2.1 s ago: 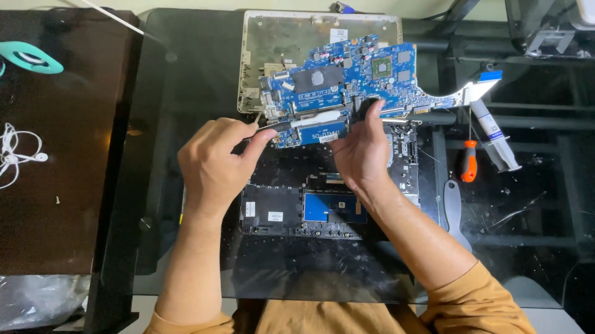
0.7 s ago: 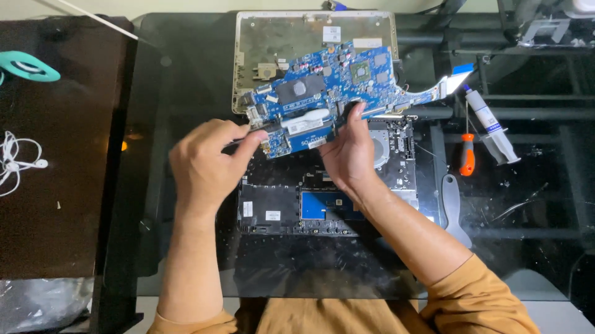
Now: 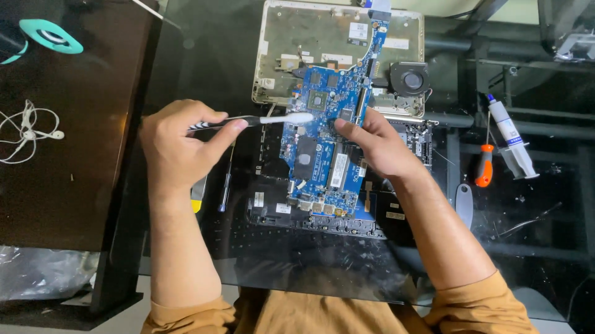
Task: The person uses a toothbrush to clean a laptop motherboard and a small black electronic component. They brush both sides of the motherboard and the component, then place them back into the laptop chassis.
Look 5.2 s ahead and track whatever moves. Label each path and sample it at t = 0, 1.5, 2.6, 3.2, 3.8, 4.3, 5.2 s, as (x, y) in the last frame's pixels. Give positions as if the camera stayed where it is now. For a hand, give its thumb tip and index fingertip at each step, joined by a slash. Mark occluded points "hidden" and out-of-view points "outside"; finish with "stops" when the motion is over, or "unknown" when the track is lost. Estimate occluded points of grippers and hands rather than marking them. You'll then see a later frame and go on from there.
black and white toothbrush: (249, 122) (242, 111) (261, 114) (260, 120) (261, 117) (259, 121) (265, 120)
blue laptop motherboard: (330, 135) (344, 126) (347, 120) (352, 121) (347, 123) (347, 128) (334, 177)
left hand: (245, 119)/(228, 118) (236, 110)/(220, 112) (254, 115)/(239, 116) (251, 115)/(239, 118) (252, 115)/(239, 117) (253, 118)/(239, 120) (262, 124)/(246, 124)
right hand: (343, 120)/(333, 120) (362, 114)/(352, 113) (365, 106)/(357, 107) (371, 107)/(365, 107) (367, 110)/(360, 111) (361, 116)/(351, 116) (344, 158)/(330, 162)

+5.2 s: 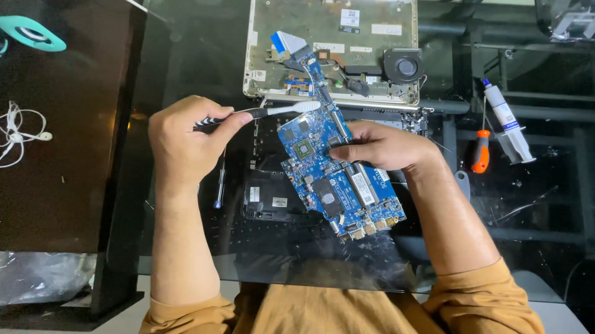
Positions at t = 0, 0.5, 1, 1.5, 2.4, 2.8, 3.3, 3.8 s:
black and white toothbrush: (256, 113) (260, 116) (196, 66) (197, 63) (206, 64) (213, 69) (216, 68) (219, 72)
blue laptop motherboard: (330, 169) (334, 175) (342, 88) (337, 14) (324, 21) (324, 26) (327, 34) (327, 34)
left hand: (253, 118)/(237, 118) (252, 116)/(234, 118) (187, 76)/(176, 89) (185, 76)/(181, 85) (195, 77)/(187, 86) (202, 79)/(194, 87) (207, 80)/(197, 88) (206, 82)/(199, 89)
right hand: (340, 150)/(326, 154) (336, 161)/(326, 166) (358, 78)/(352, 74) (361, 19)/(355, 24) (349, 17)/(360, 28) (355, 18)/(362, 39) (296, 64)/(304, 45) (307, 64)/(306, 57)

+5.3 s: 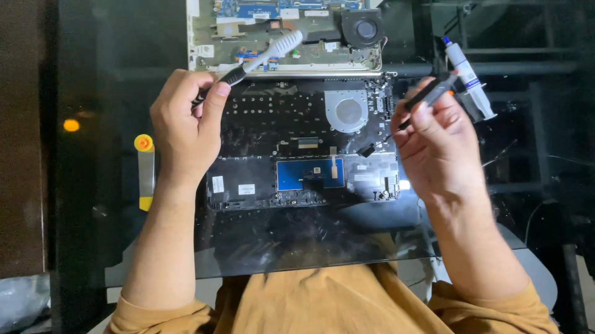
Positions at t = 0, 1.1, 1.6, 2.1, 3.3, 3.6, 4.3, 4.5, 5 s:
black and white toothbrush: (236, 75) (261, 134) (265, 129) (277, 138) (268, 129) (270, 128) (280, 137) (266, 131) (261, 124)
black wired laptop speaker set: (428, 95) (322, 134) (326, 137) (326, 138) (330, 132) stops
left hand: (222, 82)/(218, 88) (257, 134)/(247, 130) (255, 125)/(251, 128) (265, 133)/(261, 135) (258, 127)/(254, 128) (259, 127)/(257, 127) (266, 129)/(262, 131) (259, 127)/(255, 129) (253, 122)/(250, 125)
right hand: (411, 109)/(414, 99) (330, 133)/(319, 133) (337, 134)/(326, 129) (334, 135)/(324, 128) (340, 130)/(329, 123) stops

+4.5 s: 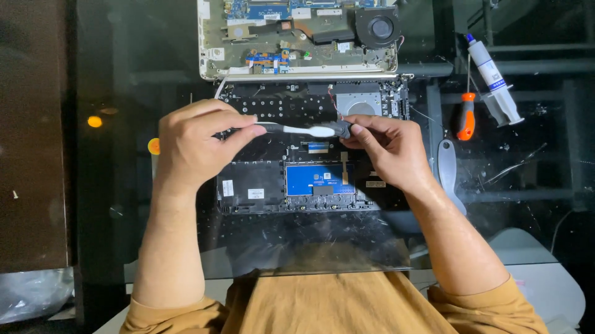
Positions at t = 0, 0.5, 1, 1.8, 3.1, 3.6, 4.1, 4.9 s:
black and white toothbrush: (271, 128) (266, 120) (284, 133) (281, 133) (276, 127) (268, 128) (299, 128) (297, 128)
black wired laptop speaker set: (340, 129) (339, 132) (335, 133) (335, 130) (340, 131) (340, 126) (345, 112) (345, 110)
left hand: (264, 123)/(260, 126) (258, 118)/(254, 121) (269, 125)/(264, 127) (267, 125)/(263, 127) (261, 122)/(259, 122) (257, 123)/(256, 124) (288, 125)/(284, 122) (283, 124)/(279, 121)
right hand: (355, 127)/(344, 118) (352, 129)/(341, 120) (348, 132)/(338, 124) (349, 130)/(340, 121) (350, 130)/(341, 121) (356, 127)/(347, 121) (364, 122)/(354, 105) (362, 122)/(356, 101)

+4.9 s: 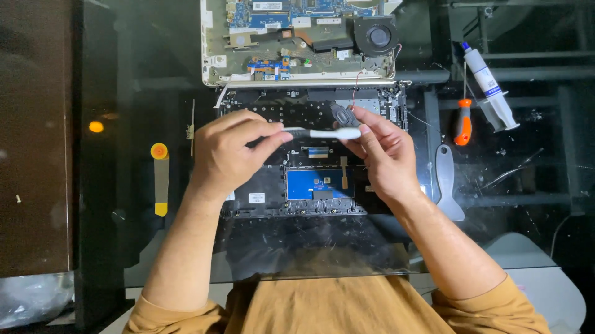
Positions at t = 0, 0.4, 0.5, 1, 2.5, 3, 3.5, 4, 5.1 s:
black and white toothbrush: (297, 134) (290, 119) (298, 128) (303, 127) (280, 102) (334, 131) (335, 135) (287, 110) (306, 132)
black wired laptop speaker set: (345, 116) (351, 120) (346, 114) (345, 111) (355, 120) (403, 101) (405, 105) (380, 116) (362, 126)
left hand: (284, 130)/(280, 127) (283, 126)/(277, 123) (285, 127)/(281, 125) (290, 129)/(286, 126) (272, 113)/(266, 111) (354, 180)/(332, 164) (347, 173)/(329, 167) (297, 142)/(286, 140) (295, 140)/(281, 144)
right hand: (361, 128)/(355, 107) (365, 128)/(358, 108) (363, 128)/(356, 107) (363, 129)/(358, 108) (366, 128)/(355, 122) (394, 121)/(395, 108) (422, 111)/(396, 109) (404, 108)/(375, 98) (361, 125)/(364, 115)

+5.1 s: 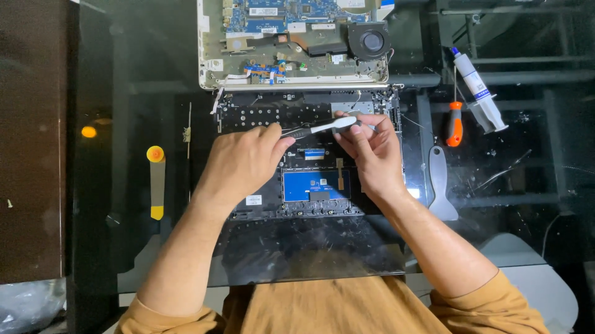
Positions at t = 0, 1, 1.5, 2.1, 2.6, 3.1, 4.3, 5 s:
black and white toothbrush: (301, 134) (312, 135) (292, 131) (268, 120) (299, 134) (306, 133) (306, 106) (229, 79)
black wired laptop speaker set: (356, 128) (359, 131) (357, 121) (361, 117) (356, 121) (357, 121) (359, 113) (356, 122)
left hand: (291, 142)/(277, 146) (299, 140)/(284, 145) (286, 135)/(267, 141) (260, 128)/(241, 135) (283, 134)/(264, 141) (294, 138)/(276, 148) (306, 136)/(292, 134) (273, 120)/(252, 126)
right hand: (356, 127)/(358, 117) (361, 124)/(362, 119) (367, 124)/(368, 117) (376, 120)/(378, 113) (369, 122)/(371, 115) (366, 127)/(369, 119) (379, 116)/(381, 109) (357, 125)/(361, 112)

